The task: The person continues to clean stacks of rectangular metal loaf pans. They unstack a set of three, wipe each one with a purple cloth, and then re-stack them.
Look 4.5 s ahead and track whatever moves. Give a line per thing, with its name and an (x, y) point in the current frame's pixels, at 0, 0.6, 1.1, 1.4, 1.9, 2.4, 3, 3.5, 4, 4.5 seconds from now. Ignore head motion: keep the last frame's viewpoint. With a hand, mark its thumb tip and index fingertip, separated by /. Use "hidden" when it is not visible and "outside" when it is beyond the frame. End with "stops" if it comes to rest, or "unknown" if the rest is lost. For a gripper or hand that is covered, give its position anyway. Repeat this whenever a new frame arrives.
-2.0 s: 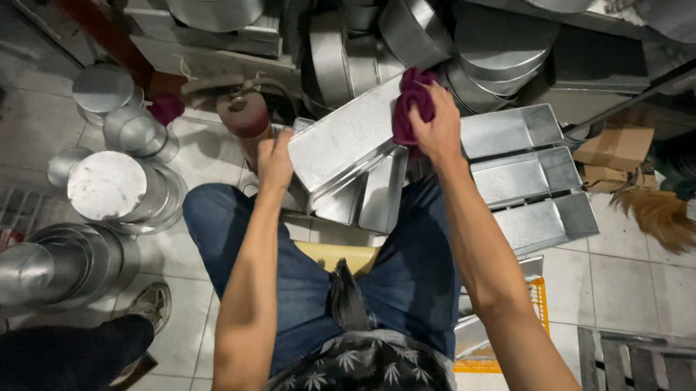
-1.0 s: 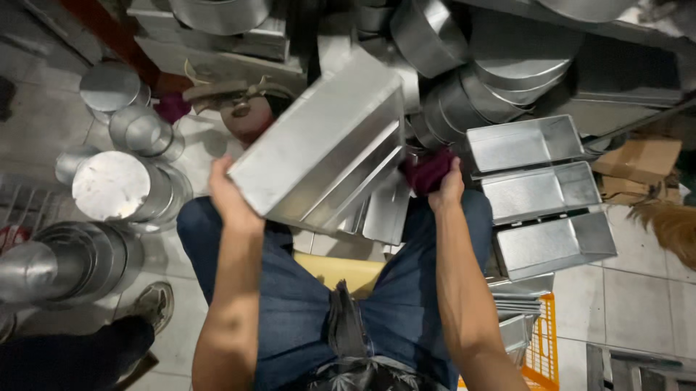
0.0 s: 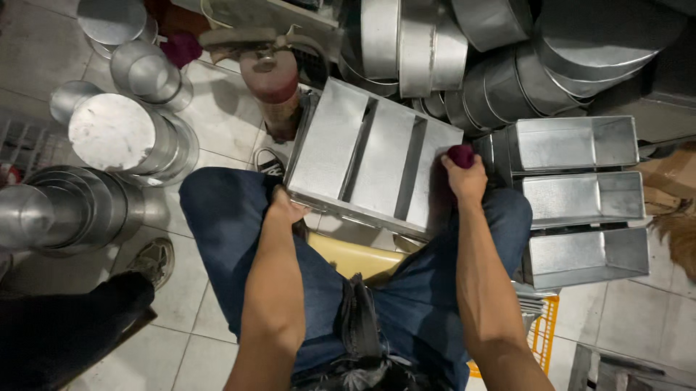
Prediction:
purple cloth: (459, 161) (447, 156) (315, 139) (324, 106) (327, 117) (361, 57) (337, 137) (335, 171) (405, 90) (358, 98)
three-pan metal loaf tin set: (375, 160) (370, 156) (370, 155) (367, 149) (369, 149) (366, 151) (367, 151) (373, 153) (369, 146) (374, 145)
left hand: (287, 183)/(305, 188) (298, 160)/(293, 163) (285, 159)/(289, 163) (297, 172)/(295, 174) (278, 166)/(291, 172) (296, 166)/(299, 170) (277, 159)/(300, 163) (306, 156)/(304, 169) (309, 154)/(305, 140) (344, 163)/(331, 130)
right hand: (443, 159)/(465, 160) (473, 124)/(472, 131) (303, 183)/(296, 165) (311, 138)/(299, 117) (313, 169)/(301, 149) (357, 48)/(363, 38) (306, 172)/(302, 152) (307, 212)/(306, 199) (429, 75)/(429, 67) (335, 110)/(332, 87)

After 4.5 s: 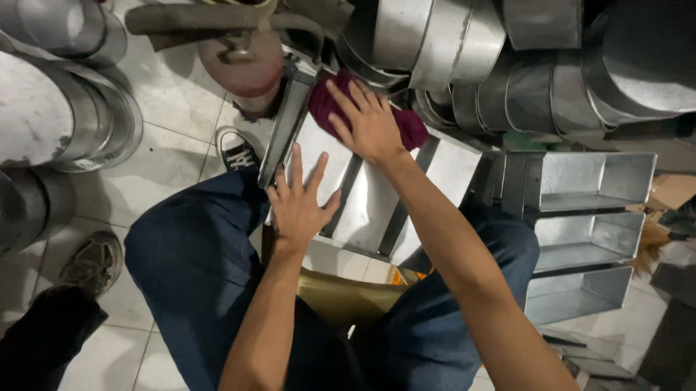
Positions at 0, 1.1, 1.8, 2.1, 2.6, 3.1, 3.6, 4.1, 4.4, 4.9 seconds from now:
purple cloth: (361, 111) (398, 151) (385, 157) (386, 175) (385, 143) (360, 209) (449, 167) (444, 146) (442, 154) (417, 220)
left hand: (339, 195)/(326, 158) (339, 196)/(329, 159) (324, 188)/(328, 164) (322, 186)/(327, 162) (336, 198)/(327, 165) (342, 196)/(329, 162) stops
right hand: (331, 123)/(328, 91) (380, 169)/(376, 144) (352, 182)/(359, 163) (346, 210)/(347, 200) (366, 173)/(378, 163) (353, 256)/(348, 224) (467, 161)/(471, 154) (424, 176)/(435, 152) (429, 193)/(428, 173) (396, 268)/(396, 262)

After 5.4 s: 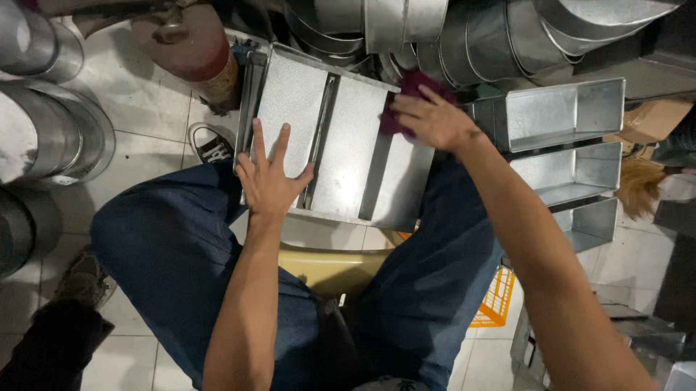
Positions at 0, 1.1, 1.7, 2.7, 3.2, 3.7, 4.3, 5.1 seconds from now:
purple cloth: (413, 103) (437, 120) (354, 69) (406, 174) (407, 161) (349, 222) (393, 104) (352, 96)
right hand: (403, 133)/(397, 128) (426, 124)/(432, 111) (325, 85)/(322, 63) (416, 163)/(430, 177) (412, 158)/(433, 166) (344, 203)/(354, 201) (371, 120)/(378, 98) (337, 146)/(331, 129)

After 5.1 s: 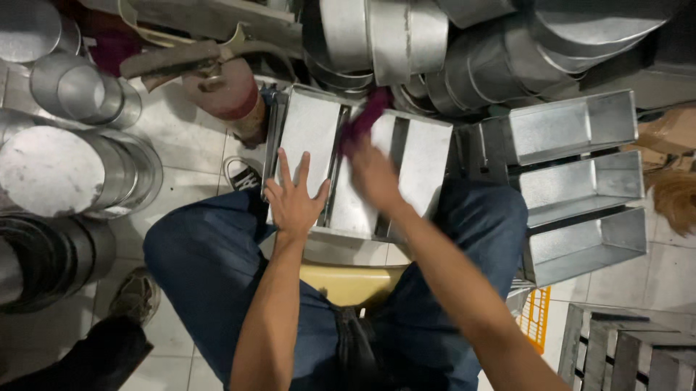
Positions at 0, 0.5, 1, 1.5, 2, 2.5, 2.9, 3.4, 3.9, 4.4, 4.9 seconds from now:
purple cloth: (364, 123) (439, 153) (447, 171) (461, 204) (464, 218) (449, 225) (497, 169) (405, 115) (399, 163) (405, 166) (352, 107)
three-pan metal loaf tin set: (361, 166) (362, 170) (367, 167) (373, 156) (360, 168) (345, 155) (342, 156) (345, 153) stops
left hand: (330, 185)/(307, 159) (288, 165)/(279, 162) (281, 162)/(266, 160) (227, 162)/(266, 127) (240, 149)/(239, 150) (259, 191)/(253, 152) (251, 189)/(257, 152) (259, 176)/(256, 168) (260, 178)/(256, 173) (263, 176)/(261, 168) (264, 179)/(263, 168)
right hand: (352, 168)/(347, 153) (471, 134)/(493, 134) (470, 146)/(464, 169) (516, 148)/(511, 135) (501, 151)/(475, 161) (427, 181)/(446, 184) (553, 142)/(554, 147) (384, 152)/(394, 114) (391, 183)/(384, 152) (414, 155)/(410, 154) (343, 140)/(333, 115)

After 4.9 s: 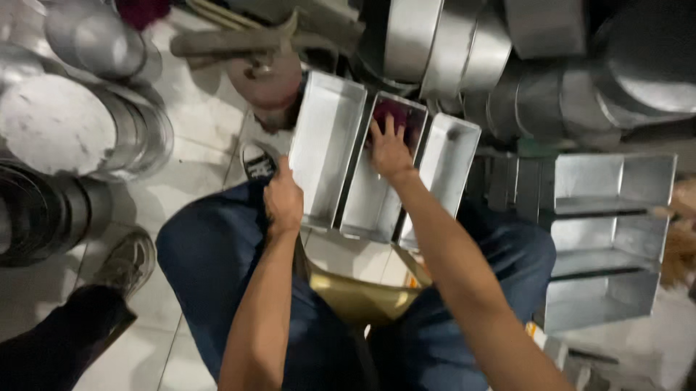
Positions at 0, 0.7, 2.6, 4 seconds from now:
purple cloth: (394, 119) (394, 171) outside (597, 378)
three-pan metal loaf tin set: (381, 165) (392, 170) (492, 213) (658, 265)
left hand: (289, 179)/(289, 167) (305, 160)/(303, 158) (329, 107)/(306, 78) (585, 214)/(577, 212)
right hand: (377, 152)/(371, 123) (420, 161)/(411, 152) (637, 382)/(625, 306) (634, 354)/(622, 348)

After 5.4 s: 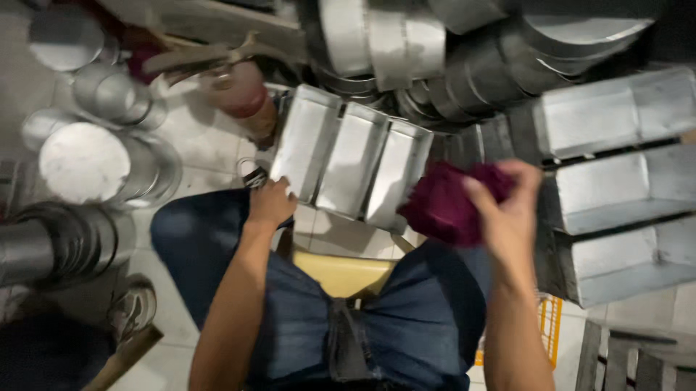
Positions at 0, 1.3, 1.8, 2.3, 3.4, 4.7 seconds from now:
purple cloth: (455, 202) (428, 172) (429, 204) (441, 223) (448, 235) (414, 151)
three-pan metal loaf tin set: (352, 160) (361, 162) (413, 133) (387, 181) (407, 175) (372, 187)
left hand: (293, 197)/(288, 191) (284, 183)/(277, 191) (371, 224)/(360, 209) (413, 260)/(420, 233) (388, 288)/(340, 229) (331, 230)/(302, 180)
right hand: (475, 190)/(507, 176) (462, 145)/(448, 146) (502, 178)/(435, 150) (462, 179)/(443, 170) (481, 161)/(454, 143) (406, 168)/(411, 131)

